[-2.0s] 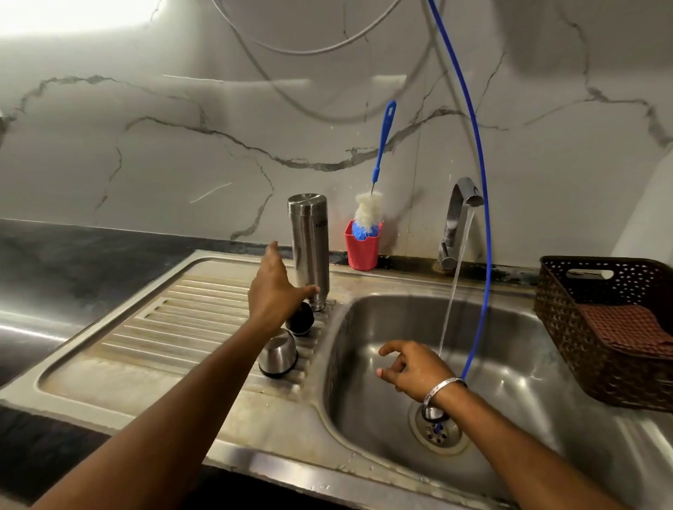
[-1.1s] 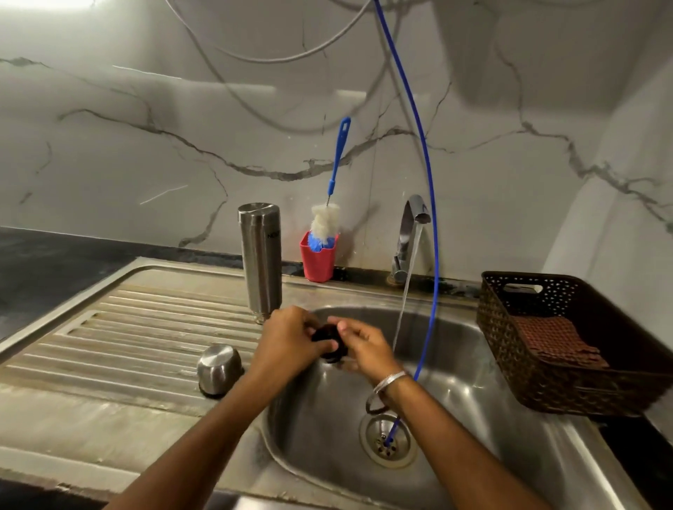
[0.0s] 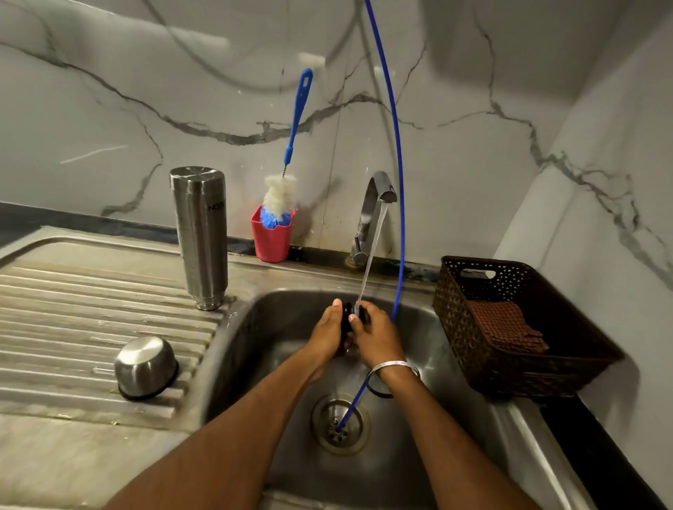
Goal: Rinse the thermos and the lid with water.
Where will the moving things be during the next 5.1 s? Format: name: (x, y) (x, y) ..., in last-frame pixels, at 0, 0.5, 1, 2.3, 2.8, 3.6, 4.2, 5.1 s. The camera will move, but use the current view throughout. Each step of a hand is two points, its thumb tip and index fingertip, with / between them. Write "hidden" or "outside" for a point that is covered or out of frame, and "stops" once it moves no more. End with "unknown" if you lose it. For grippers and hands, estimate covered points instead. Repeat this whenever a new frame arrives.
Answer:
black thermos stopper: (350, 322) (352, 307) (351, 321) (359, 320) (349, 316) (347, 325) (355, 328) (353, 329)
left hand: (339, 301)/(355, 316) (342, 291)/(361, 300) (335, 299)/(359, 330) (348, 295)/(364, 318) (364, 314)/(356, 307) (350, 337)/(356, 317) (366, 341)/(364, 323) (364, 340)/(362, 325)
right hand: (352, 315)/(353, 304) (353, 297)/(354, 306) (345, 315)/(357, 317) (359, 308)/(354, 307) (360, 324)/(356, 311) (341, 317)/(345, 309) (362, 312)/(356, 324) (360, 322)/(353, 326)

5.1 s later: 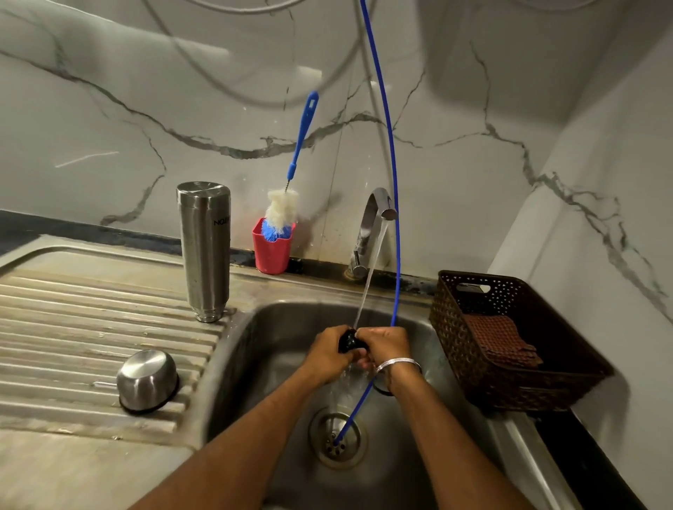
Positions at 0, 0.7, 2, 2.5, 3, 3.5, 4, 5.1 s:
black thermos stopper: (351, 342) (346, 336) (352, 322) (348, 330) (358, 329) (353, 338) (356, 338) (360, 329)
left hand: (363, 353)/(360, 338) (358, 350)/(359, 320) (347, 302)/(360, 315) (343, 306)/(345, 318) (339, 316)/(359, 333) (335, 337)/(353, 346) (341, 340)/(360, 348) (346, 326)/(355, 330)
right hand: (359, 335)/(352, 339) (355, 322)/(345, 326) (363, 307)/(358, 313) (357, 319)/(342, 326) (349, 329)/(359, 316) (342, 331)/(354, 330) (343, 328)/(357, 334) (352, 323)/(361, 337)

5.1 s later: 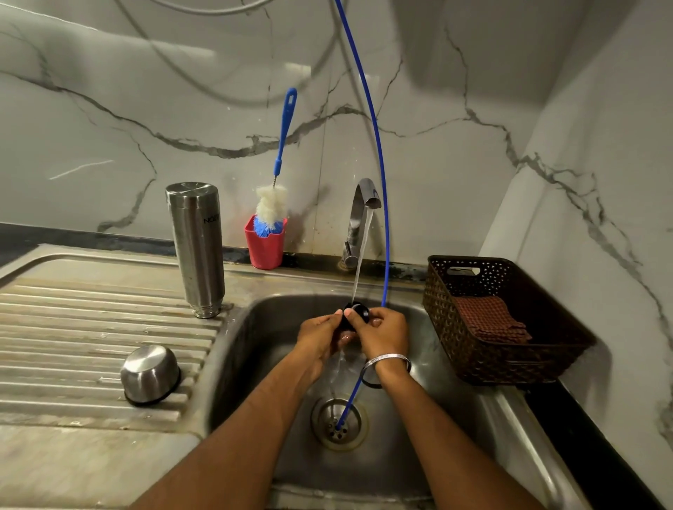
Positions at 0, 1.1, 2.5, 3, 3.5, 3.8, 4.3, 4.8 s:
black thermos stopper: (354, 317) (347, 320) (292, 325) (304, 310) (311, 325) (311, 326) (310, 352) (253, 328)
left hand: (340, 314)/(350, 318) (350, 330)/(338, 293) (297, 353)/(293, 328) (307, 343)/(307, 313) (313, 350)/(315, 327) (313, 353)/(317, 328) (316, 372)/(315, 339) (259, 343)/(260, 313)
right hand: (346, 311)/(355, 323) (357, 313)/(344, 314) (336, 324)/(337, 323) (334, 329)/(339, 324) (336, 331)/(340, 328) (337, 332)/(340, 330) (338, 333)/(339, 334) (333, 341)/(331, 347)

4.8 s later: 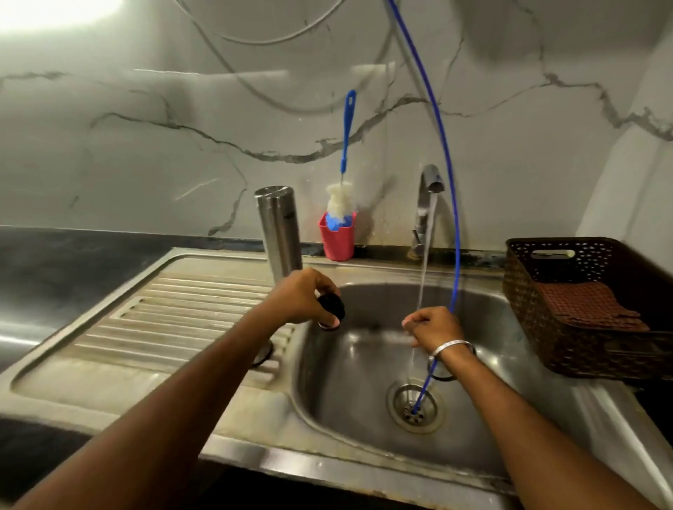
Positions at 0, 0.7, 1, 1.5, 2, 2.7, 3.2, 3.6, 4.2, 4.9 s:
black thermos stopper: (329, 309) (277, 305) stops
steel cup lid: (262, 352) (262, 352) (291, 337) (416, 311) (431, 298) (417, 296) (429, 302) (425, 301) (409, 307) (412, 293)
left hand: (335, 323)/(335, 297) (284, 301)/(254, 294) (316, 330)/(302, 320) (418, 290)/(430, 302) (433, 280)/(434, 287) (405, 284)/(418, 285) (423, 281)/(427, 293) (411, 282)/(428, 302) (414, 299)/(421, 314) (403, 286)/(426, 303)
right hand: (406, 327)/(403, 331) (407, 328)/(404, 332) (397, 324)/(403, 341) (412, 306)/(406, 308) (433, 289)/(424, 293) (430, 288)/(420, 295) (432, 290)/(421, 293) (422, 298)/(417, 309) (413, 315)/(408, 318) (418, 300)/(408, 295)

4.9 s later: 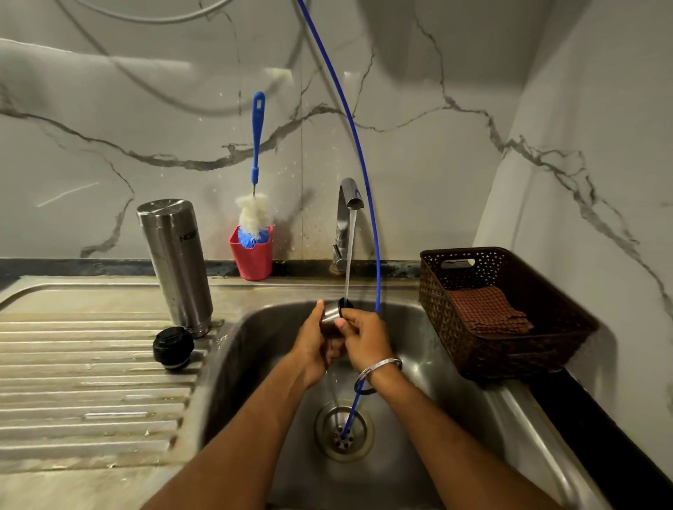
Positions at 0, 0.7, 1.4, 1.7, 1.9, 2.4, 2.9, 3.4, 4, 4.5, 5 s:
steel cup lid: (334, 317) (332, 327) (354, 314) (352, 313) (346, 307) (344, 309) (347, 306) (326, 352) (324, 340) (310, 341) (323, 313)
left hand: (324, 306)/(349, 322) (324, 311)/(342, 311) (347, 293)/(354, 297) (374, 314)/(368, 305) (370, 307)/(357, 296) (338, 298)/(348, 312) (338, 294)/(353, 307) (337, 365)/(310, 307) (341, 351)/(320, 321) (329, 349)/(315, 330) (333, 332)/(318, 307)
right hand: (341, 320)/(330, 316) (341, 326)/(334, 327) (352, 317)/(343, 318) (360, 326)/(356, 316) (358, 314)/(352, 310) (350, 314)/(336, 308) (358, 315)/(350, 304) (354, 282)/(353, 262) (330, 250)/(341, 249) (335, 296)/(330, 298) (340, 320)/(326, 303)

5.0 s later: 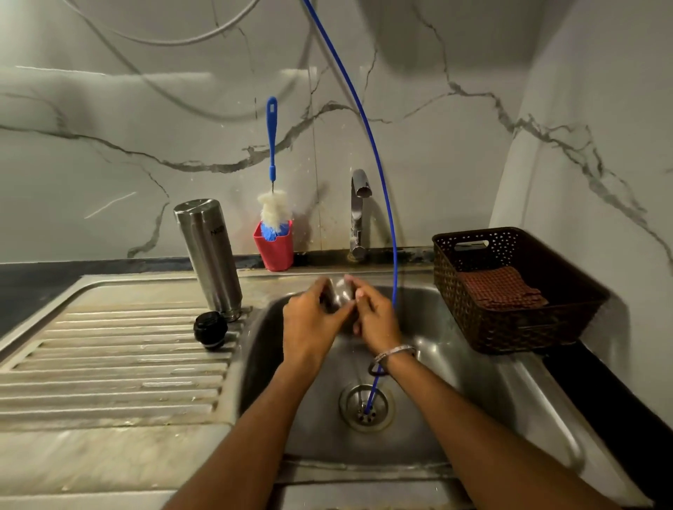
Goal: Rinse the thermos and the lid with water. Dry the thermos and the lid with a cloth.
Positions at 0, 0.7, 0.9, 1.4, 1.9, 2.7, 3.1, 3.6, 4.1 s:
steel cup lid: (339, 294) (342, 320) (341, 329) (326, 350) (195, 374) stops
steel thermos: (211, 259) (211, 259) (211, 259) (211, 259) (211, 259) (264, 235) (343, 289) (327, 311) (340, 316)
left hand: (350, 313)/(335, 291) (347, 324)/(338, 268) (346, 327)/(349, 304) (332, 361)/(328, 339) (214, 383)/(197, 348) (289, 240)/(254, 208) (365, 315)/(336, 280) (343, 311)/(326, 285) (355, 314)/(338, 287)
right hand: (356, 302)/(343, 287) (355, 300)/(347, 293) (346, 309)/(335, 309) (331, 326)/(327, 343) (315, 363)/(322, 341) (312, 332)/(322, 293) (324, 330)/(338, 301) (309, 338)/(325, 302) (476, 289)/(477, 277)

